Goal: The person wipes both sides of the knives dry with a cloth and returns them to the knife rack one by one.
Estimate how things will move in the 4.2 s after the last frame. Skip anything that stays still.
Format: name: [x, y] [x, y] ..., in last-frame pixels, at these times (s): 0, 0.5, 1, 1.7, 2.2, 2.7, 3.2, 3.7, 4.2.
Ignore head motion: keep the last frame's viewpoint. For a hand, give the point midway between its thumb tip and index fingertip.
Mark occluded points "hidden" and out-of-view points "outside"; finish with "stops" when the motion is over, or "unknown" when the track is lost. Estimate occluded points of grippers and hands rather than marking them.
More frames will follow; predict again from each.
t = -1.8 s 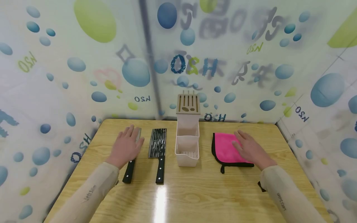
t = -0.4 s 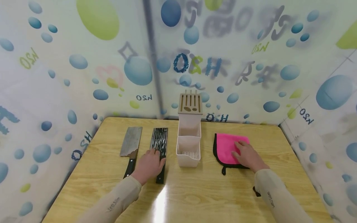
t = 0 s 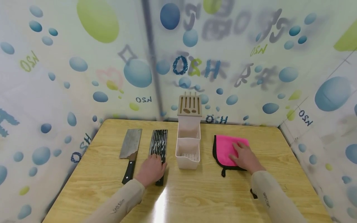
black striped cleaver: [158, 149] [158, 149] [157, 148] [157, 148] [156, 143] [155, 131] [162, 114] [175, 112] [188, 113]
pink cloth with black trim: [230, 152] [229, 151] [228, 151] [226, 151] [226, 152] [228, 150] [228, 137] [221, 126] [212, 120]
left hand: [159, 163] [159, 165] [160, 169] [156, 164] [154, 156] [152, 151] [155, 143] [164, 142] [175, 139]
right hand: [229, 150] [226, 150] [226, 151] [226, 156] [227, 156] [231, 153] [230, 135] [224, 122] [216, 117]

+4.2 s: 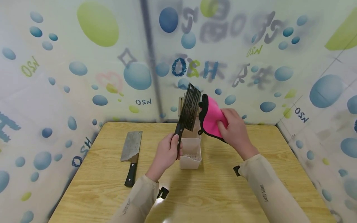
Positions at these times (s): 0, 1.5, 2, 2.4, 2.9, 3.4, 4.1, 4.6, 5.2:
black striped cleaver: [189, 113] [197, 104] [198, 102] [198, 103] [198, 103] [197, 105] [197, 104] [192, 107] [194, 108]
pink cloth with black trim: [213, 119] [197, 122] [198, 119] [200, 117] [199, 116] [201, 117] [199, 118] [200, 119] [204, 119]
left hand: [177, 139] [187, 136] [188, 137] [187, 137] [187, 136] [186, 137] [184, 135] [181, 132] [182, 136]
right hand: [216, 116] [195, 121] [197, 120] [200, 119] [196, 121] [196, 122] [194, 121] [197, 125] [202, 122]

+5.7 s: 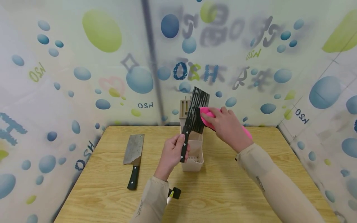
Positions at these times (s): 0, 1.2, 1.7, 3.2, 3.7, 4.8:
black striped cleaver: [195, 115] [197, 117] [197, 118] [195, 122] [193, 123] [192, 108]
pink cloth with black trim: [208, 116] [212, 102] [208, 102] [201, 108] [197, 112] [193, 121]
right hand: [205, 118] [208, 104] [205, 105] [199, 110] [195, 115] [190, 127]

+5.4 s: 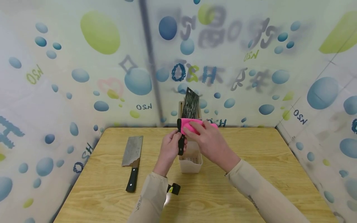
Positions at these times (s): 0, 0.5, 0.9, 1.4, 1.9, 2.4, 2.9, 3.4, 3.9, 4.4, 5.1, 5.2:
black striped cleaver: [190, 111] [194, 110] [196, 108] [198, 104] [197, 106] [193, 110] [194, 110] [198, 108] [200, 104] [193, 112] stops
pink cloth with black trim: [191, 126] [192, 124] [194, 121] [197, 117] [195, 118] [192, 125] [192, 125] [196, 121] [202, 116] [208, 116] [210, 113] [212, 111]
left hand: [180, 133] [183, 137] [185, 139] [188, 142] [187, 142] [185, 141] [185, 135] [186, 138] [188, 136] [185, 135] [185, 139] [185, 140]
right hand: [188, 132] [192, 128] [193, 124] [196, 120] [195, 123] [189, 131] [191, 130] [195, 125] [200, 121] [203, 118] [209, 115] [211, 114]

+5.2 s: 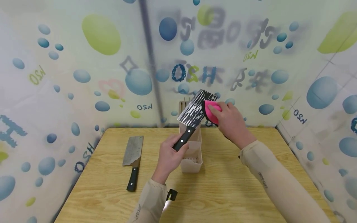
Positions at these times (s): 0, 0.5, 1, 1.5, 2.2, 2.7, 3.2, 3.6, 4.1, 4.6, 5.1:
black striped cleaver: [194, 113] [194, 114] [196, 116] [196, 116] [193, 119] [202, 106] [203, 104] [194, 120] [196, 118] stops
pink cloth with black trim: [212, 111] [218, 101] [212, 101] [208, 106] [201, 114] [195, 119] [195, 118] [200, 113] [205, 106] [211, 101] [214, 100]
right hand: [211, 113] [217, 101] [211, 104] [207, 109] [200, 117] [194, 121] [194, 120] [200, 115] [204, 109] [209, 103] [212, 104]

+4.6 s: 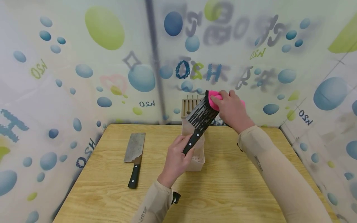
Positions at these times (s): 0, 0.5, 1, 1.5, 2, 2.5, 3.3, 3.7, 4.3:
black striped cleaver: [201, 116] [202, 115] [200, 115] [197, 114] [198, 110] [197, 110] [193, 111] [197, 110] [197, 111]
pink cloth with black trim: [215, 100] [219, 99] [214, 107] [208, 116] [202, 121] [200, 123] [195, 131] [199, 127] [205, 120]
right hand: [214, 102] [217, 103] [210, 110] [205, 118] [199, 125] [195, 129] [193, 137] [196, 132] [200, 125]

